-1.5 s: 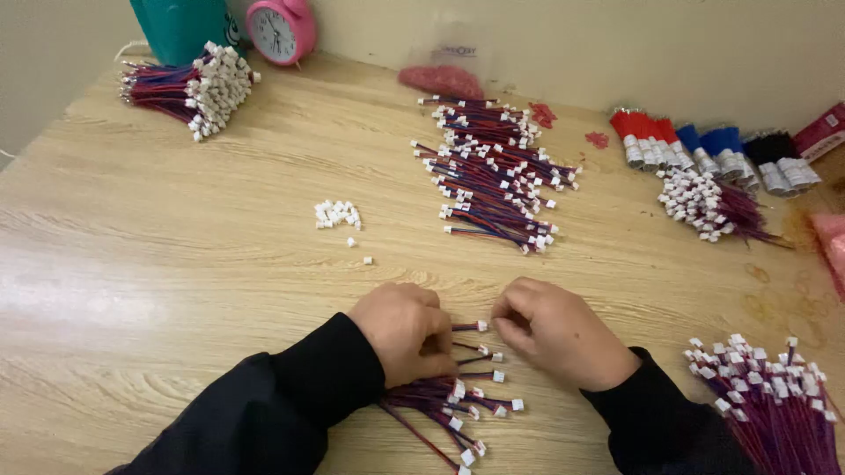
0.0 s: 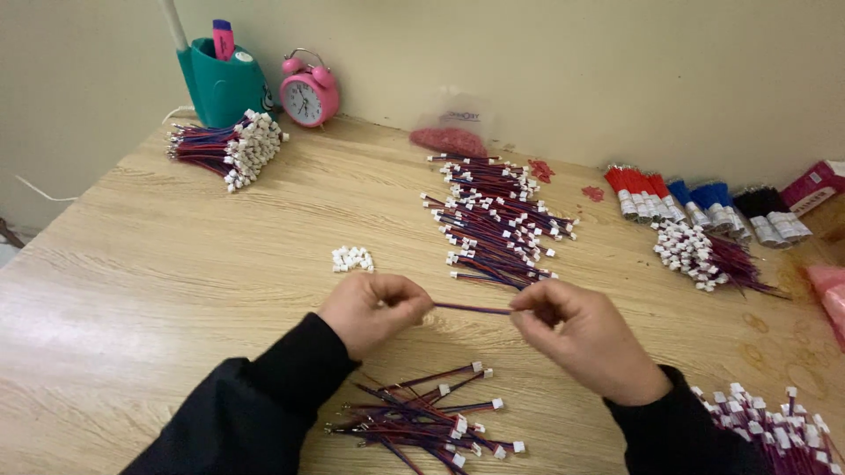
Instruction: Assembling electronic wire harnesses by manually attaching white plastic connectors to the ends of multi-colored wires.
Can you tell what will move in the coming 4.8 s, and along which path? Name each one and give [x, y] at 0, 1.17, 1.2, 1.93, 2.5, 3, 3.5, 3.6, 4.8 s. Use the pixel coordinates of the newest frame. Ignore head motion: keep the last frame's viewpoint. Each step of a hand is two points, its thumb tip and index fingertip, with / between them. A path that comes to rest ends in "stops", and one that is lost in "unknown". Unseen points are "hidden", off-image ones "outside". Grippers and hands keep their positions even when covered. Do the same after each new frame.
red and blue wire pair: [462, 307] [447, 303] [448, 303] [449, 296] [444, 312] stops
left hand: [427, 305]/[427, 314] [429, 298]/[429, 299] [429, 297]/[430, 298] [424, 292]/[424, 297] [431, 303]/[432, 307] [378, 293]/[380, 284] [408, 295]/[406, 295] [419, 297]/[412, 295] [428, 309]/[424, 318]
right hand: [515, 317]/[513, 314] [455, 304]/[456, 315] [456, 304]/[456, 315] [452, 296]/[451, 301] [446, 308]/[442, 319] [447, 311]/[452, 324] [449, 311]/[450, 324] [452, 310]/[455, 325] [447, 318]/[454, 328]

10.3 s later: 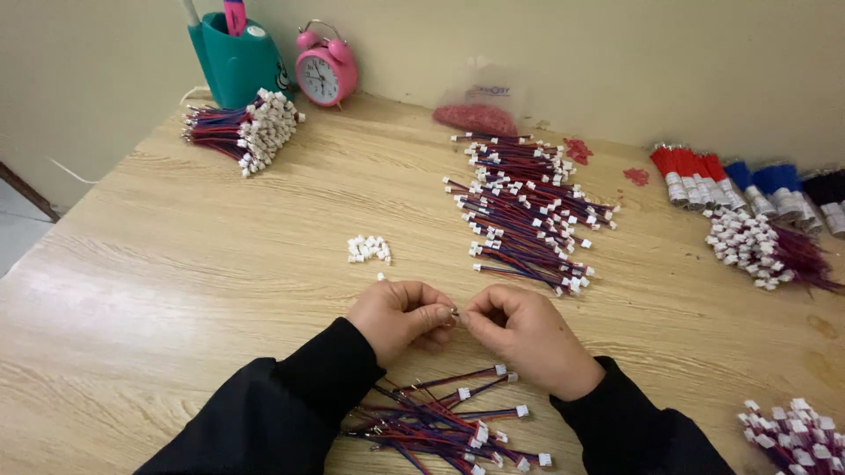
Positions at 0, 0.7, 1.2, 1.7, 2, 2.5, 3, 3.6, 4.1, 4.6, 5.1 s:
red and blue wire pair: [458, 315] [456, 313] [452, 295] [454, 294] [455, 293] [454, 296] [490, 280] [517, 284] stops
red and blue wire pair: [448, 379] [448, 379] [448, 379] [448, 379] [448, 379] [448, 379] [448, 379] [448, 366] [461, 324] [478, 297] [460, 310]
small white plastic connector: [452, 314] [447, 308] [441, 290] [440, 292] [439, 291] [441, 295] [464, 281] [479, 280] stops
left hand: [449, 310]/[450, 312] [445, 304]/[447, 304] [436, 285]/[436, 287] [432, 286]/[433, 268] [435, 289]/[435, 266] [435, 292]/[438, 269] [445, 289]/[439, 264] [454, 307]/[455, 284] [483, 339]/[481, 308] [434, 294]/[433, 303] [449, 306]/[450, 310]
right hand: [465, 317]/[470, 327] [464, 314]/[461, 315] [453, 307]/[458, 316] [461, 304]/[464, 311] [466, 303]/[466, 307] [459, 302]/[465, 308] [483, 293]/[483, 289] [488, 372]/[500, 371] [484, 341]/[494, 331] [532, 314]/[538, 297] [460, 310]/[464, 322]

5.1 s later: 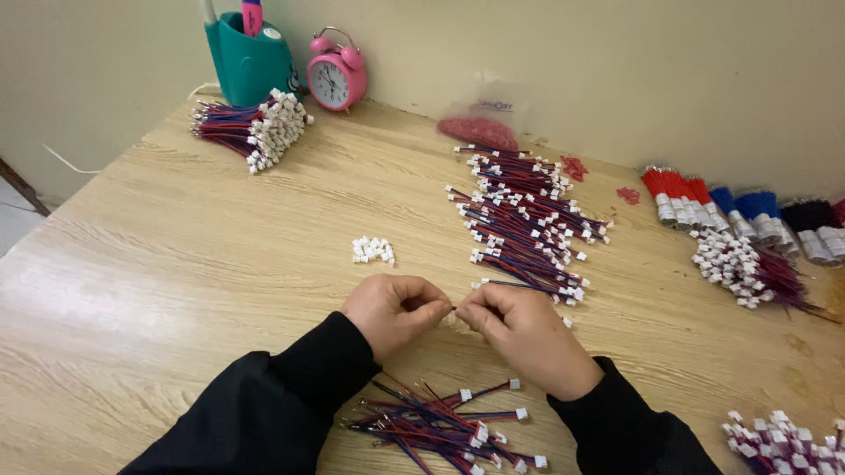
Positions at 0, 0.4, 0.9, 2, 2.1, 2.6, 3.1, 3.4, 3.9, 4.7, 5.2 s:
red and blue wire pair: [458, 311] [462, 300] [462, 293] [471, 304] [471, 305] [465, 311] stops
small white plastic connector: [383, 276] [383, 276] [383, 276] [383, 276] [383, 276] [405, 285] [428, 295] [443, 301] stops
left hand: [447, 307]/[447, 311] [444, 304]/[442, 298] [444, 292]/[442, 298] [409, 266]/[409, 257] [374, 250]/[376, 245] [387, 274]/[382, 281] [436, 296]/[438, 290] [435, 298]/[441, 290] [434, 302]/[441, 292] [435, 302]/[443, 292] [440, 305]/[445, 298]
right hand: [459, 310]/[463, 322] [468, 303]/[476, 319] [467, 295]/[466, 284] [475, 300]/[478, 314] [474, 304]/[476, 311] [468, 309]/[469, 319] [468, 309]/[468, 319] [467, 308]/[470, 321] [469, 308]/[470, 320] [469, 309]/[474, 322] [468, 314]/[476, 327]

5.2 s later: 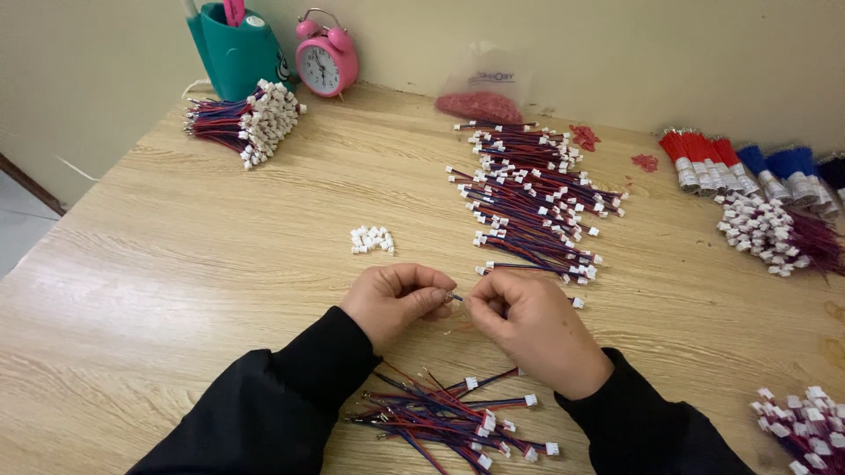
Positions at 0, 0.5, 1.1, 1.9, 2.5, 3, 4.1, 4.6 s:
red and blue wire pair: [463, 303] [460, 302] [465, 305] [461, 286] [464, 287] [463, 287] [506, 279] [514, 300]
red and blue wire pair: [473, 387] [473, 387] [473, 387] [473, 387] [473, 387] [473, 387] [473, 387] [496, 372]
small white plastic connector: [448, 296] [447, 293] [454, 298] [445, 281] [446, 283] [444, 285] [476, 265] [482, 275]
left hand: [444, 295]/[449, 287] [444, 295]/[447, 281] [450, 298]/[452, 293] [436, 281]/[441, 275] [440, 284]/[444, 276] [439, 287]/[444, 278] [438, 275]/[439, 254] [493, 423]/[488, 377]
right hand: [471, 303]/[480, 317] [466, 299]/[468, 312] [466, 299]/[471, 314] [468, 295]/[471, 299] [471, 292]/[472, 298] [471, 293]/[473, 302] [492, 275]/[492, 270] [517, 368]/[527, 362]

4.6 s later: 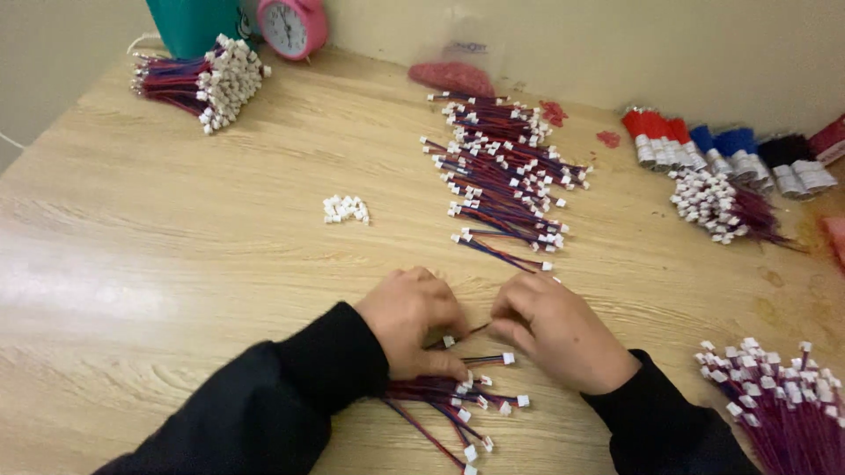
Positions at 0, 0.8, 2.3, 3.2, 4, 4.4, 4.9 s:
red and blue wire pair: [470, 332] [453, 283] [443, 251] [439, 257] [444, 266] stops
small white plastic connector: hidden hidden hidden hidden hidden [410, 234] [424, 248]
left hand: [468, 379]/[462, 338] [468, 296]/[466, 284] [421, 249]/[422, 250] [419, 250]/[419, 254] [363, 218]/[369, 219] [402, 229]/[411, 233] [416, 241]/[421, 244]
right hand: [490, 329]/[500, 322] [472, 290]/[470, 257] [452, 255]/[459, 270] [445, 256]/[448, 268] [446, 264]/[450, 277] [453, 257]/[456, 272] [452, 260]/[455, 272]

